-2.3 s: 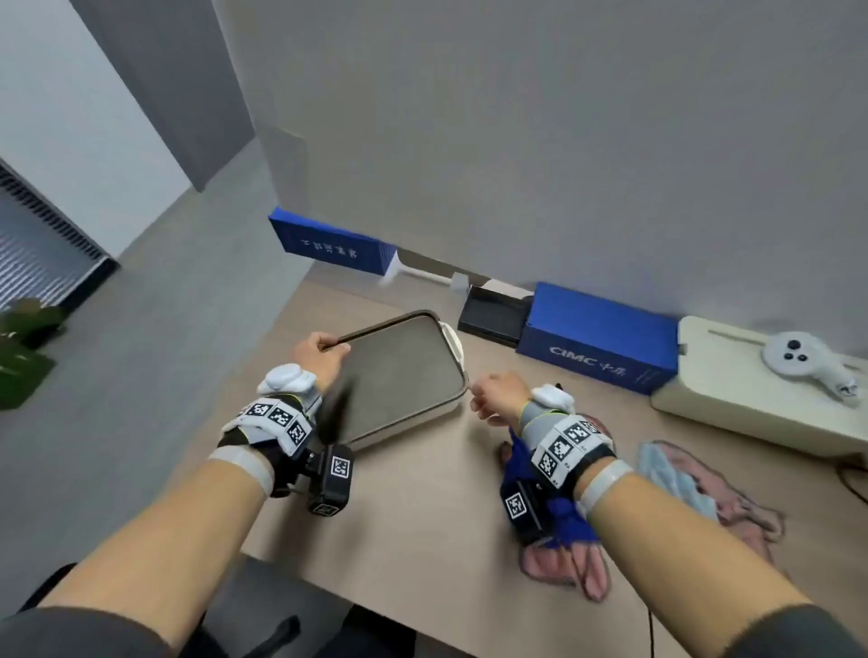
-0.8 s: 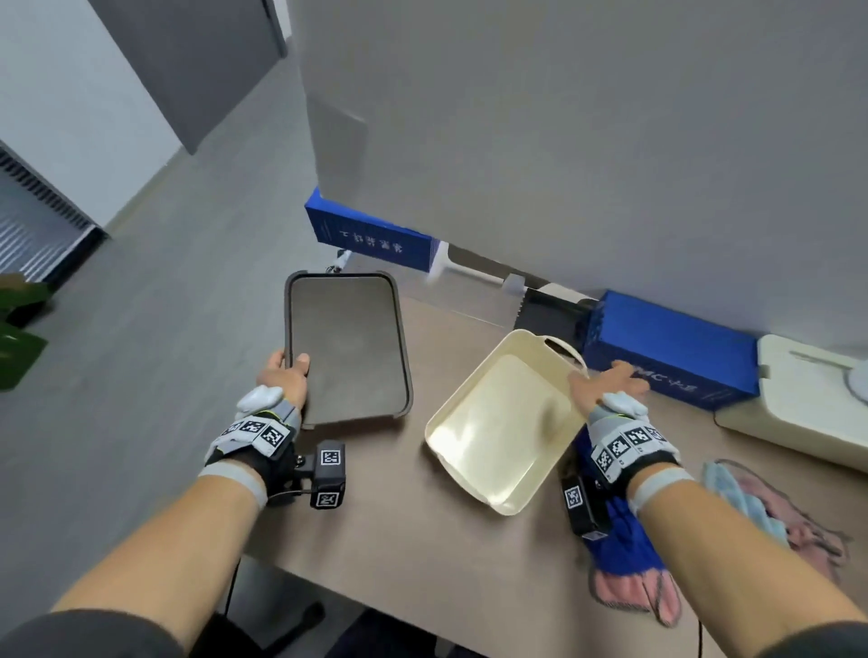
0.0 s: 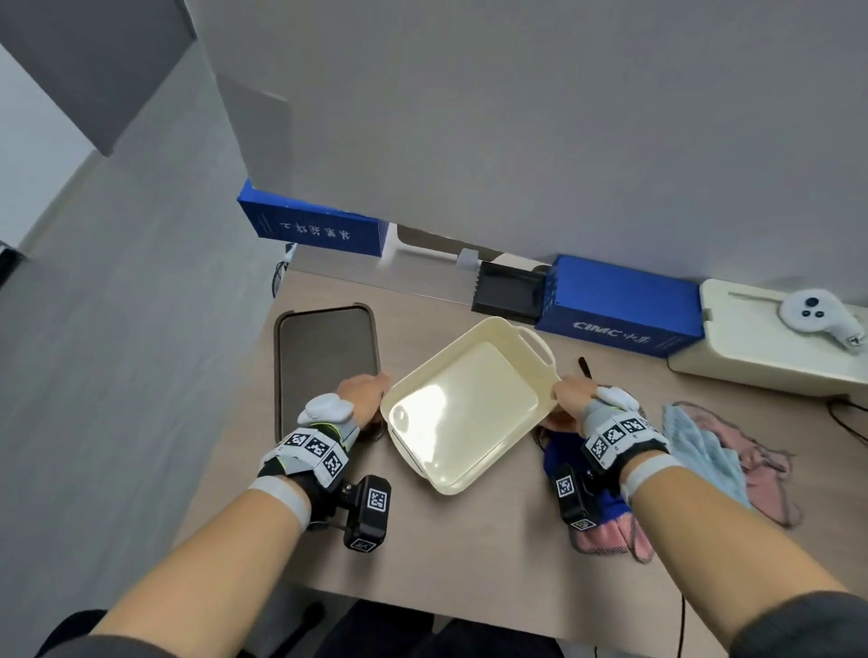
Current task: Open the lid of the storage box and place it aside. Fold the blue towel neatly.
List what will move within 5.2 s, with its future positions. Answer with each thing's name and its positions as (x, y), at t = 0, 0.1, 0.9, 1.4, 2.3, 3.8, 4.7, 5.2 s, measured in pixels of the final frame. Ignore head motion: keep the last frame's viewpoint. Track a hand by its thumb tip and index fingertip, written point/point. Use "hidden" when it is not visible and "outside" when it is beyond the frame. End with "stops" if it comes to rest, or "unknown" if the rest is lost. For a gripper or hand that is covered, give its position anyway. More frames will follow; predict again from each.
cream storage box with handles: (469, 404) (473, 405) (465, 398) (465, 398) (465, 398) (465, 398) (432, 372) (424, 365)
plain blue towel: (583, 478) (583, 478) (581, 455) (583, 461) (761, 472) (809, 422) (657, 407) (684, 409)
blue cloth bag with black trim: (585, 368) (585, 368) (585, 368) (586, 400) (772, 427) (839, 475) stops
salmon pink towel: hidden hidden (633, 411) (637, 412) (734, 433) hidden hidden hidden
pink towel with gray trim: (613, 537) (613, 537) (613, 537) (615, 535) (707, 507) (699, 495) stops
left hand: (378, 374)/(380, 386) (404, 378)/(402, 379) (522, 393)/(525, 382) (524, 433)/(536, 407) (695, 474)/(690, 459) (816, 400)/(803, 388) (528, 387)/(525, 389) (683, 407)/(678, 394)
right hand: (554, 394)/(544, 394) (556, 397)/(552, 402) (602, 448)/(622, 449) (604, 472)/(623, 413) (804, 467)/(804, 464) outside/(857, 381) (675, 371)/(665, 371) (731, 356)/(742, 376)

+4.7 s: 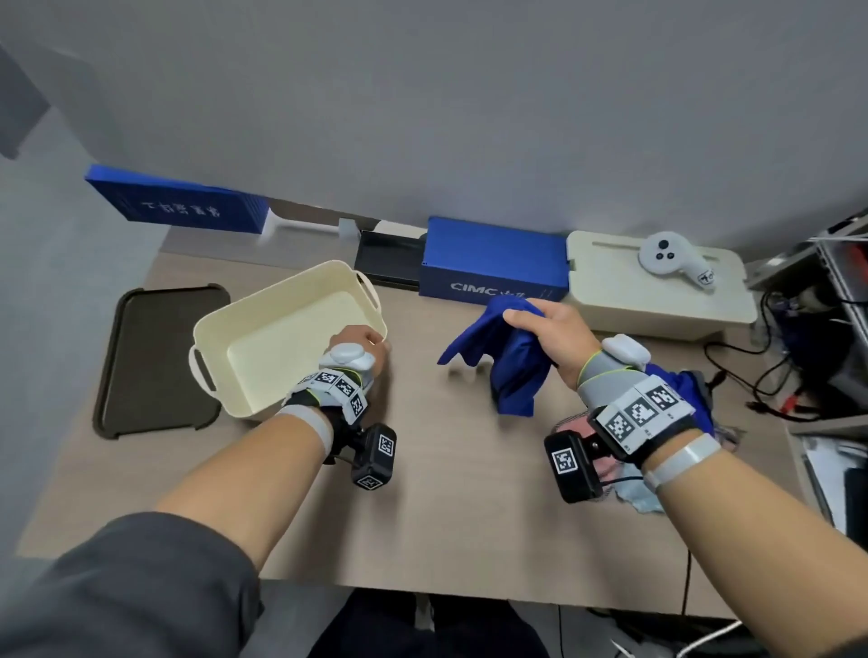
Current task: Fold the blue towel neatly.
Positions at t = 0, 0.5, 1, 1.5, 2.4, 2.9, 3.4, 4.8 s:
plain blue towel: (505, 353) (509, 348) (513, 341) (519, 334) (492, 424) (483, 407) (482, 405) (509, 432)
left hand: (388, 347)/(386, 349) (495, 342)/(491, 330) (448, 294)/(435, 303) (426, 282)/(427, 275) (403, 446)/(407, 441) (420, 374)/(420, 372) (417, 360)/(415, 354) (489, 446)/(473, 446)
right hand: (505, 312)/(503, 314) (530, 286)/(537, 303) (587, 316)/(598, 326) (627, 315)/(629, 311) (593, 473)/(586, 467) (563, 386)/(562, 385) (545, 371)/(545, 364) (543, 486)/(547, 485)

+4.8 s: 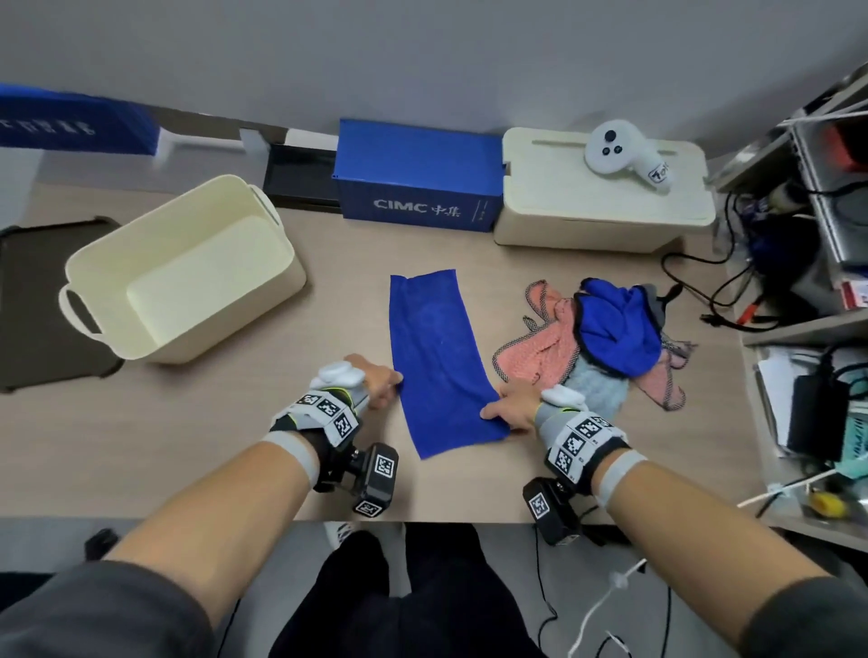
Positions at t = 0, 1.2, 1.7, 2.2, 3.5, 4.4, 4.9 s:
plain blue towel: (441, 361) (427, 357) (431, 340) (433, 326) (413, 278) (405, 288) (400, 281)
left hand: (418, 377)/(401, 377) (387, 391)/(389, 386) (394, 326)/(390, 329) (411, 305)/(407, 298) (376, 282)/(360, 299) (363, 295)/(363, 308) (374, 276)/(356, 288)
right hand: (477, 414)/(484, 413) (467, 394)/(459, 390) (466, 329)/(466, 339) (452, 297)/(450, 295) (451, 279)/(467, 289) (444, 295)/(451, 292) (436, 280)/(454, 293)

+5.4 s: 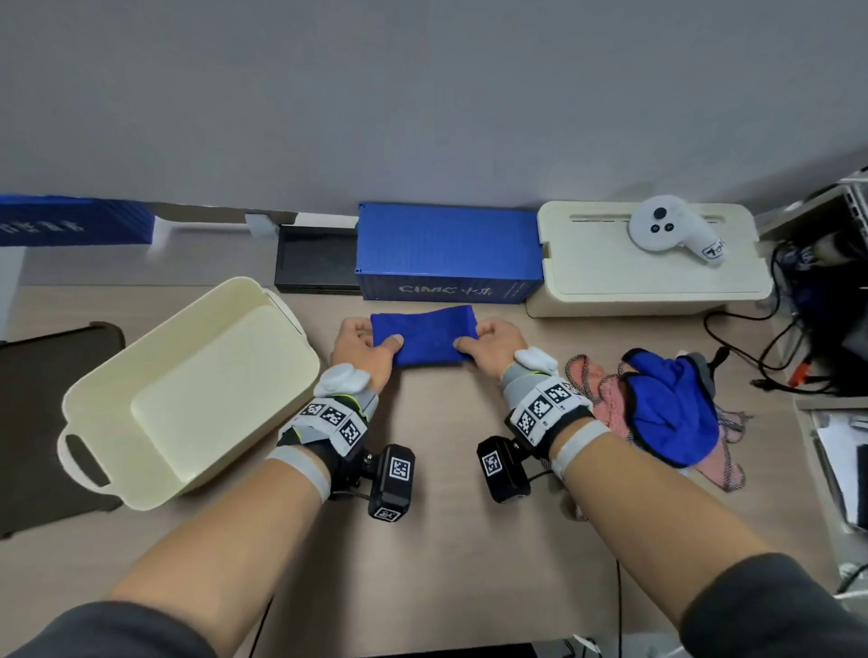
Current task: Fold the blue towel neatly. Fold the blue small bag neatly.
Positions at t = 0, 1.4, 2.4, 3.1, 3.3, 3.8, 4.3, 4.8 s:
blue cloth bag with black trim: (671, 407) (685, 404) (477, 396) (480, 372) (474, 420) (450, 467) (448, 445) (450, 447)
left hand: (400, 336)/(379, 332) (834, 487)/(759, 413) (344, 406)/(379, 385) (355, 374)/(358, 375) (368, 459)/(367, 465) (362, 496)/(361, 500) (357, 436)/(343, 427) (376, 481)/(357, 494)
right hand: (453, 344)/(471, 340) (818, 409)/(816, 332) (616, 336)/(632, 385) (642, 384)/(640, 400) (600, 452)/(613, 480) (536, 483)/(538, 489) (516, 419)/(524, 396) (503, 447)/(514, 426)

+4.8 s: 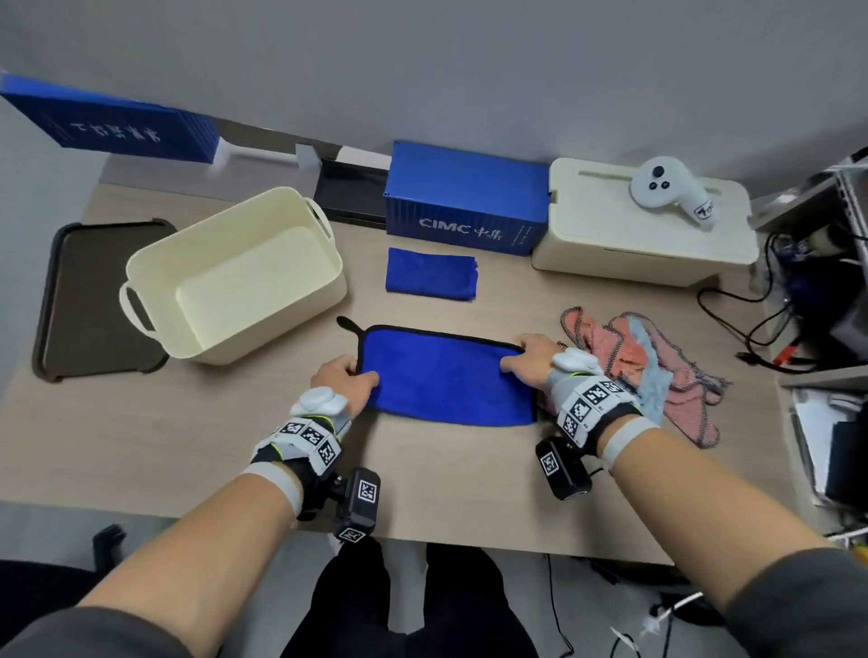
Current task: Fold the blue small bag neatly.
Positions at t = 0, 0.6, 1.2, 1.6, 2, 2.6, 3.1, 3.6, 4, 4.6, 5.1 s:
blue cloth bag with black trim: (446, 377) (451, 418) (444, 414) (450, 417) (442, 393) (427, 367) (435, 364) (438, 375) (439, 357) (435, 347) (432, 310)
left hand: (377, 380)/(358, 388) (390, 383)/(380, 374) (437, 445)/(429, 449) (440, 452)/(443, 460) (424, 408)/(423, 408) (394, 356)/(371, 351) (401, 358)/(377, 365) (410, 398)/(399, 413) (399, 348)/(395, 367) (431, 345)/(403, 358) (424, 317)/(407, 305)
right hand: (494, 365)/(507, 357) (503, 461)/(513, 466) (481, 427)/(478, 434) (501, 428)/(495, 410) (484, 386)/(479, 389) (450, 345)/(468, 341) (468, 372)/(489, 404) (467, 411)/(475, 412) (478, 358)/(484, 370) (448, 357)/(470, 368) (441, 325)/(457, 328)

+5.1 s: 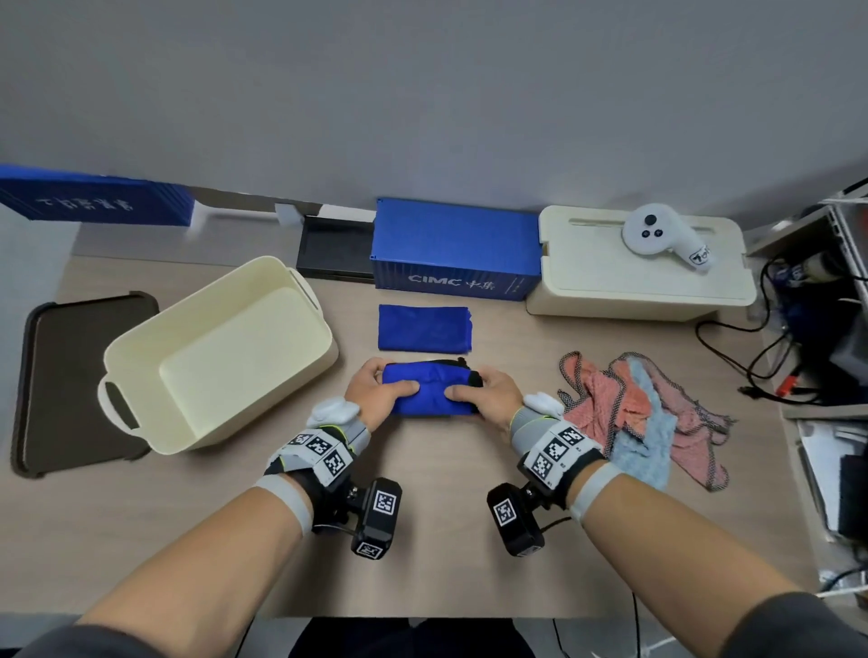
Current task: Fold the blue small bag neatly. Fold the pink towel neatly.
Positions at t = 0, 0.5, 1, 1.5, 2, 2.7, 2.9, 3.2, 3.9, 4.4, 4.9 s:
blue cloth bag with black trim: (429, 388) (427, 322) (428, 321) (433, 334) stops
salmon pink towel: (609, 392) (609, 392) (609, 392) (614, 397) (622, 414) (543, 449) (518, 451) (482, 484) (432, 440) (450, 433) (441, 474)
left hand: (420, 385)/(402, 371) (396, 318)/(378, 302) (427, 338)/(424, 320) (488, 387)/(493, 384) (619, 435)/(637, 404) (539, 489)/(553, 460) (506, 457)/(524, 440) (455, 453)/(478, 439) (359, 447)/(358, 438) (369, 483)/(365, 474) (364, 484)/(365, 485)
right hand: (439, 393)/(455, 388) (448, 325)/(468, 318) (465, 330)/(476, 330) (643, 405)/(641, 429) (680, 401)/(671, 426) (608, 442)/(631, 460) (574, 469)/(589, 464) (498, 478)/(498, 476) (522, 448)/(512, 415) (541, 470)/(561, 474) (511, 503)/(520, 503)

